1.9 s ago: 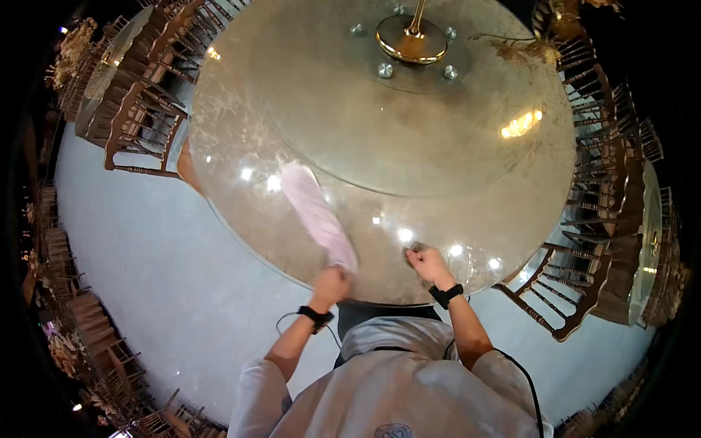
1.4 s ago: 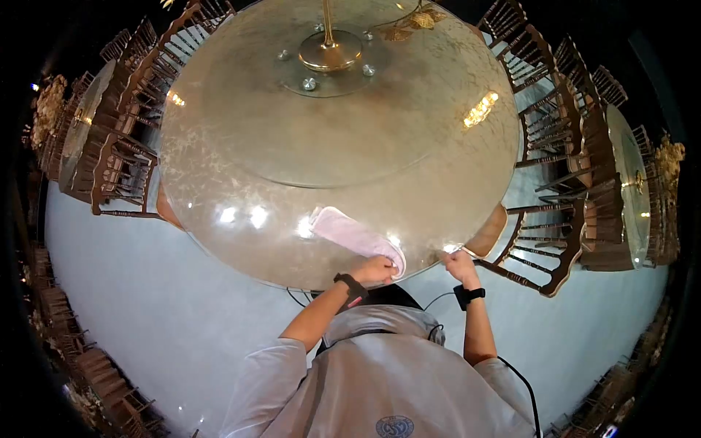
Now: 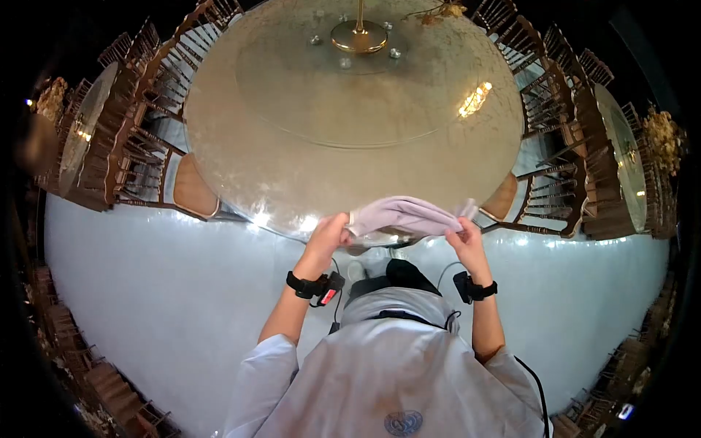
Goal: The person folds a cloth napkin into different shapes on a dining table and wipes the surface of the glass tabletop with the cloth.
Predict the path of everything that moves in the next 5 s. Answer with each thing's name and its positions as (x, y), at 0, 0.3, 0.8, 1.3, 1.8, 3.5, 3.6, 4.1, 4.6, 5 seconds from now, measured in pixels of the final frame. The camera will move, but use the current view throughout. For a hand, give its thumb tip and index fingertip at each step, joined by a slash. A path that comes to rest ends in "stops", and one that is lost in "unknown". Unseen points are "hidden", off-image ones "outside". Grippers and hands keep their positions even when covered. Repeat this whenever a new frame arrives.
pink cloth napkin: (405, 216) (431, 231) (495, 301) (543, 336) (548, 354) (569, 368) (587, 357) (612, 337) (625, 316) (622, 318)
left hand: (345, 216)/(352, 230) (375, 244)/(366, 244) (525, 239)/(527, 244) (584, 295)/(581, 292) (609, 350)/(609, 349) (600, 336)/(598, 328) (600, 336)/(599, 329) (615, 335)/(612, 332) (623, 313)/(619, 315) (624, 313)/(622, 315)
right hand: (442, 236)/(443, 230) (470, 238)/(468, 223) (484, 330)/(480, 311) (534, 345)/(528, 342) (554, 352)/(551, 345) (576, 359)/(576, 357) (586, 355)/(588, 352) (609, 340)/(614, 334) (626, 320)/(633, 315) (622, 323)/(623, 322)

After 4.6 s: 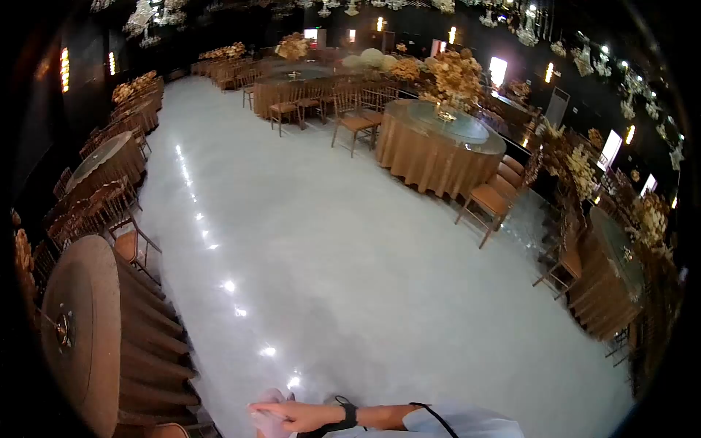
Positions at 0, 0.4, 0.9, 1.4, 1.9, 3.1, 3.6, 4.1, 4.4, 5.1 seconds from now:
pink cloth napkin: (272, 414) (264, 356) (207, 315) (171, 314) (153, 322) (121, 342) (127, 343) (102, 316) (91, 308) (80, 298)
left hand: (269, 413)/(277, 413) (249, 359)/(255, 359) (191, 321)/(195, 318) (148, 323)/(151, 321) (129, 339)/(130, 337) (124, 356)/(126, 362) (132, 365)/(137, 369) (94, 338)/(93, 344) (81, 325)/(80, 328) (75, 319)/(71, 324)
right hand: (284, 422)/(254, 405) (270, 354)/(260, 332) (211, 309)/(212, 298) (180, 289)/(173, 289) (155, 291)/(150, 289) (124, 310)/(123, 312) (121, 314)/(119, 311) (97, 287)/(97, 286) (85, 274)/(84, 274) (77, 257)/(76, 258)

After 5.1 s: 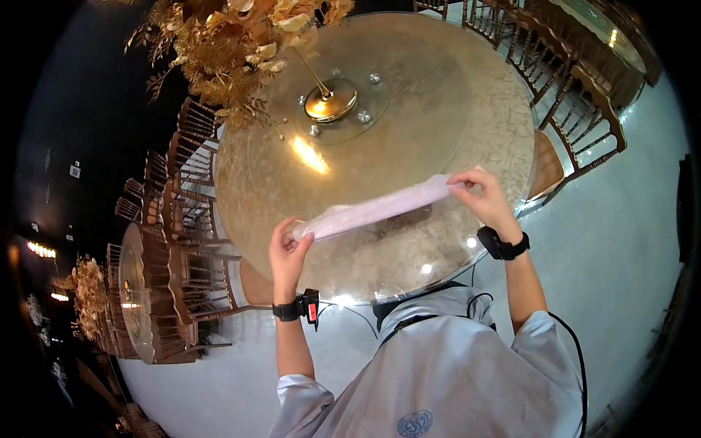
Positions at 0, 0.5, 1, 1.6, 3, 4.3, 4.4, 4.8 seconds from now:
pink cloth napkin: (376, 209) (401, 244) (399, 244) (400, 247) (406, 262) (403, 256) stops
left hand: (312, 237)/(299, 224) (350, 308)/(344, 304) (368, 282)/(363, 278) (371, 288)/(364, 288) (369, 294)/(369, 287) (392, 281)/(389, 261) (393, 281)/(389, 260) (385, 280)/(385, 268)
right hand: (453, 191)/(452, 182) (473, 252)/(472, 252) (448, 242)/(454, 238) (452, 249)/(460, 249) (460, 259)/(460, 257) (441, 252)/(441, 237) (441, 255)/(441, 239) (439, 254)/(435, 251)

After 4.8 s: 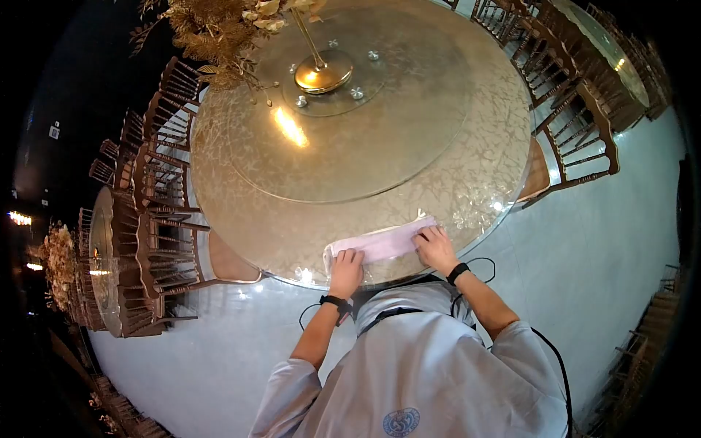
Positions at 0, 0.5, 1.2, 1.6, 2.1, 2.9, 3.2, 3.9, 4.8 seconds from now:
pink cloth napkin: (382, 243) (388, 256) (384, 250) (384, 249) (386, 248) (360, 259) (358, 234) (357, 215) (350, 204)
left hand: (361, 267)/(362, 254) (363, 268)/(363, 265) (351, 257)/(343, 249) (362, 267)/(362, 254) (356, 256)/(356, 247) (329, 286)/(336, 265) (316, 267)/(326, 248) (348, 255)/(342, 236) (344, 227)/(326, 211)
right hand: (420, 246)/(416, 242) (422, 251)/(420, 249) (423, 235)/(428, 224) (416, 245)/(412, 236) (420, 248)/(421, 241) (389, 247)/(386, 236) (391, 229)/(388, 217) (402, 197)/(405, 192) (399, 201)/(402, 191)

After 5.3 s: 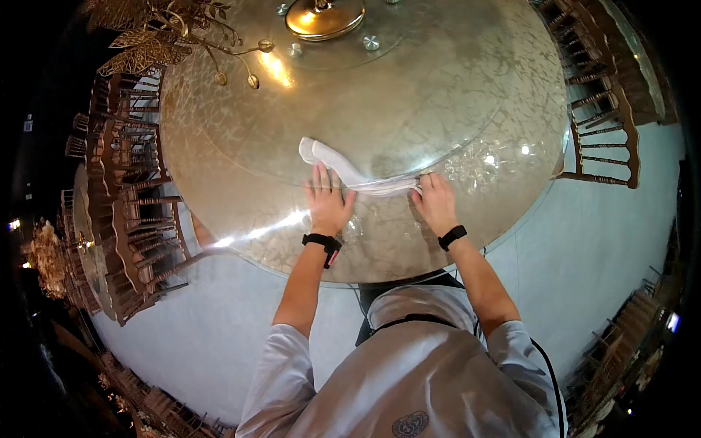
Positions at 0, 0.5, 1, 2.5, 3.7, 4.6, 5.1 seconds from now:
pink cloth napkin: (356, 178) (390, 165) (413, 159) (429, 202) (344, 214) (347, 182) (355, 169)
left hand: (353, 192)/(331, 170) (393, 178)/(364, 161) (390, 242)/(385, 226) (386, 227)/(384, 219) (292, 200)/(278, 203) (285, 191)/(308, 169) (300, 192)/(325, 165)
right hand: (416, 193)/(423, 184) (448, 198)/(456, 184) (471, 173)/(480, 172) (451, 214)/(447, 199) (397, 234)/(395, 219) (403, 210)/(397, 194) (405, 221)/(393, 207)

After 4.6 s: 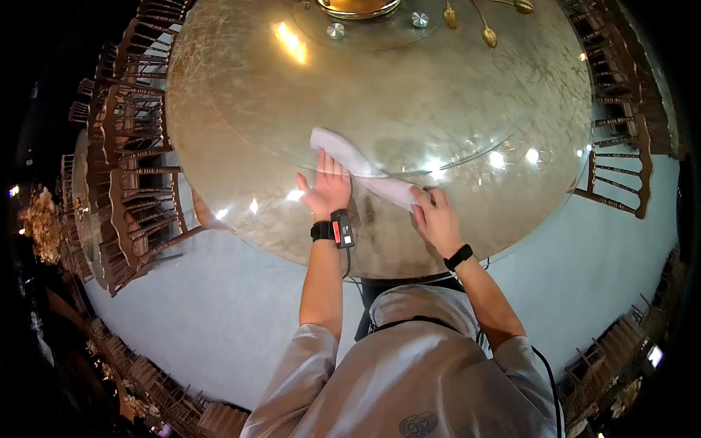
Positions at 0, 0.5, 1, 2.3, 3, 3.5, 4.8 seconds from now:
pink cloth napkin: (363, 171) (373, 158) (389, 152) (320, 229) (326, 172) (332, 159) (534, 171)
round glass turntable with flower centerpiece: (370, 38) (367, 34) (369, 35) (374, 24) stops
left hand: (295, 174)/(322, 152) (311, 176)/(340, 150) (326, 178)/(358, 166) (321, 229)/(301, 223) (266, 166)/(294, 156) (253, 169)/(283, 148) (351, 214)/(363, 215)
right hand: (418, 208)/(414, 190) (419, 219)/(409, 204) (452, 190)/(449, 180) (360, 287)/(352, 285) (380, 222)/(374, 211) (385, 219)/(375, 202) (510, 225)/(517, 216)

